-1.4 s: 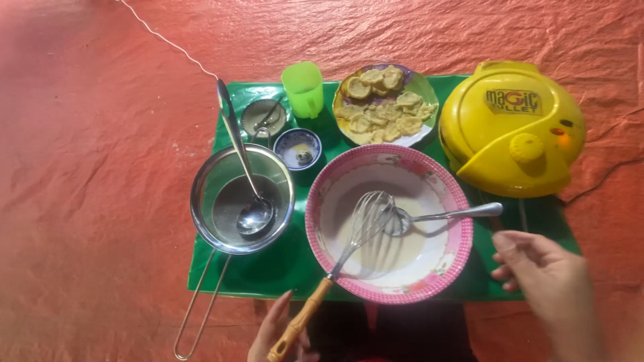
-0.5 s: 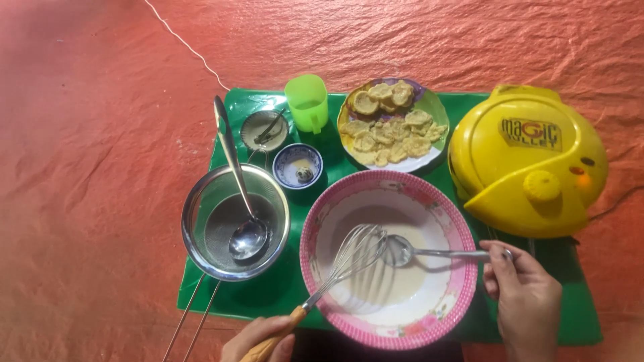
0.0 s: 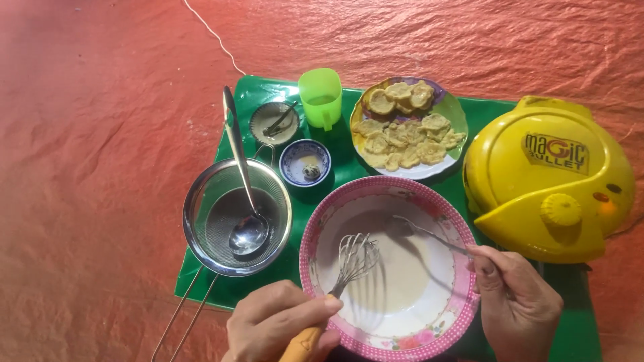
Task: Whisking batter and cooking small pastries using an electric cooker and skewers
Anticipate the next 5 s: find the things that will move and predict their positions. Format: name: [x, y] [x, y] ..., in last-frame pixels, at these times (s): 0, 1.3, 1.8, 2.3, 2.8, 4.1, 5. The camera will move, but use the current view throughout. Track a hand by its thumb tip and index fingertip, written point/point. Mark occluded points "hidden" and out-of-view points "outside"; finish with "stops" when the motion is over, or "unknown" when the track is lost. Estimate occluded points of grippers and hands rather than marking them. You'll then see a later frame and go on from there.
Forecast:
wire whisk with wooden handle: [339, 288] [347, 273] [331, 271] [316, 300] [320, 286] [307, 295] [304, 285]
small metal spoon: [443, 240] [443, 233] [455, 244] [438, 247] [467, 246] [445, 250] [457, 236]
left hand: [343, 330]/[337, 300] [351, 301]/[350, 282] [323, 277]/[324, 271] [309, 299]/[302, 291] [311, 319]/[310, 306] [282, 321]/[289, 315] [283, 305]/[284, 305]
right hand: [482, 262]/[473, 249] [477, 253]/[468, 242] [510, 257]/[498, 248] [494, 259]/[482, 249] [516, 268]/[504, 257] [526, 264]/[508, 256] [513, 247]/[500, 242]

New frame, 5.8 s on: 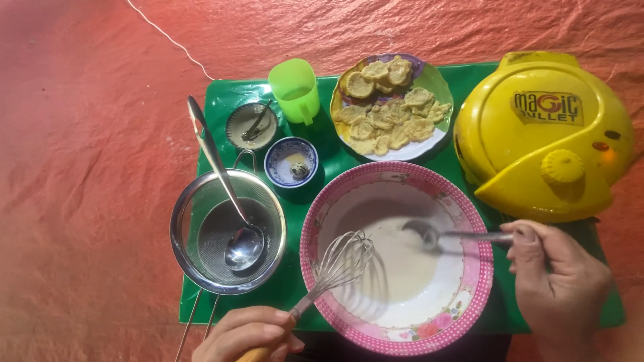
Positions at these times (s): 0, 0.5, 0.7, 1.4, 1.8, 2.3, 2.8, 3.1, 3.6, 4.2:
wire whisk with wooden handle: [307, 300] [300, 299] [301, 299] [348, 317] [359, 310] [339, 282] [346, 290] [355, 301] [367, 327] [367, 294]
small metal spoon: [465, 235] [472, 227] [453, 267] [417, 229] [425, 229] [449, 210] [441, 210] [422, 221] [462, 256] [427, 235]
left hand: [295, 345]/[285, 322] [288, 347]/[280, 323] [293, 346]/[287, 325] [359, 360]/[363, 348] [370, 341]/[369, 338] [358, 319]/[355, 307] [363, 325]/[361, 316] [366, 338]/[366, 325] [374, 350]/[378, 355] [394, 333]/[391, 327]
right hand: [525, 226]/[510, 225] [535, 228]/[525, 220] [515, 248]/[497, 247] [437, 239]/[431, 230] [451, 236]/[442, 227] [477, 213]/[467, 207] [480, 205]/[471, 199] [466, 216]/[455, 210] [504, 229]/[495, 223] [443, 241]/[436, 229]

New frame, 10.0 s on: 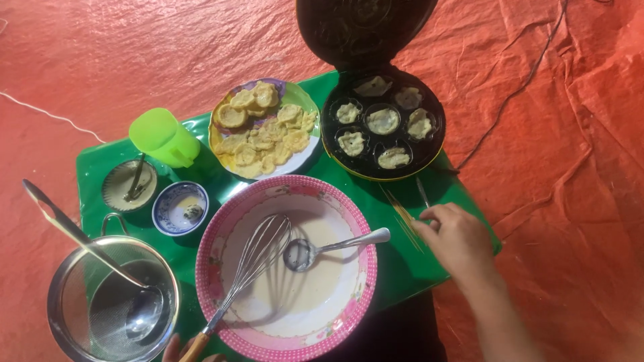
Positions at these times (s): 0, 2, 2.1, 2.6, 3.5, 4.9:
right hand: [416, 228]/[423, 219] [396, 191]/[393, 181] [414, 218]/[414, 211] [415, 232]/[421, 228] [412, 227]/[414, 220] [397, 225]/[405, 219]

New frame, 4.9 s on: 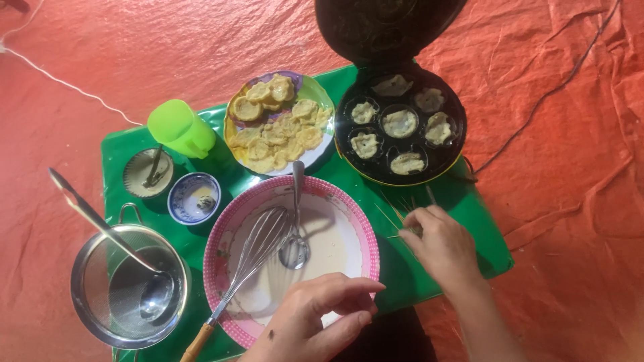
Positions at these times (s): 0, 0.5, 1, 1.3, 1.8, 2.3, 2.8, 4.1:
thin wooden skewer: hidden hidden [388, 206] [401, 201] [436, 190] [425, 209] [392, 171] [409, 153]
thin wooden skewer: hidden hidden hidden [408, 238] [431, 233] [431, 238] [468, 178] [438, 158]
left hand: [372, 317]/[385, 290] [353, 312]/[371, 285] [357, 308]/[372, 282] [371, 285]/[383, 266] [429, 229]/[425, 217] [421, 233]/[410, 233] [364, 188]/[383, 181] [384, 155]/[377, 155]
right hand: [401, 235]/[409, 230] [386, 208]/[394, 209] [390, 211]/[397, 209] [401, 208]/[401, 203] [430, 194]/[434, 187] [426, 210]/[423, 204] [465, 189]/[460, 191] [444, 166]/[445, 156]

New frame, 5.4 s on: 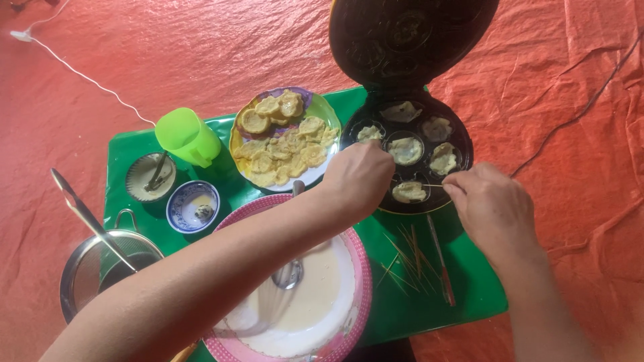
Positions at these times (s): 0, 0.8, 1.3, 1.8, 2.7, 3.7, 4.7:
thin wooden skewer: [389, 189] [391, 192] [394, 184] [353, 167] hidden hidden hidden
thin wooden skewer: [435, 185] [430, 194] [437, 188] [398, 172] hidden hidden hidden
small cooked pastry: [409, 192] [408, 192] [415, 187] [377, 171] [276, 128] [291, 114] [301, 115]
left hand: [367, 170]/[371, 180] [365, 181]/[370, 189] [366, 176]/[370, 184] [334, 163]/[344, 162] [239, 113]/[242, 116] [267, 100]/[273, 107] [276, 105]/[283, 111]
right hand: [448, 189]/[448, 185] [435, 193]/[433, 192] [445, 189]/[443, 185] [406, 172]/[407, 170] [294, 124]/[295, 118] [309, 105]/[313, 106] [326, 115]/[324, 114]

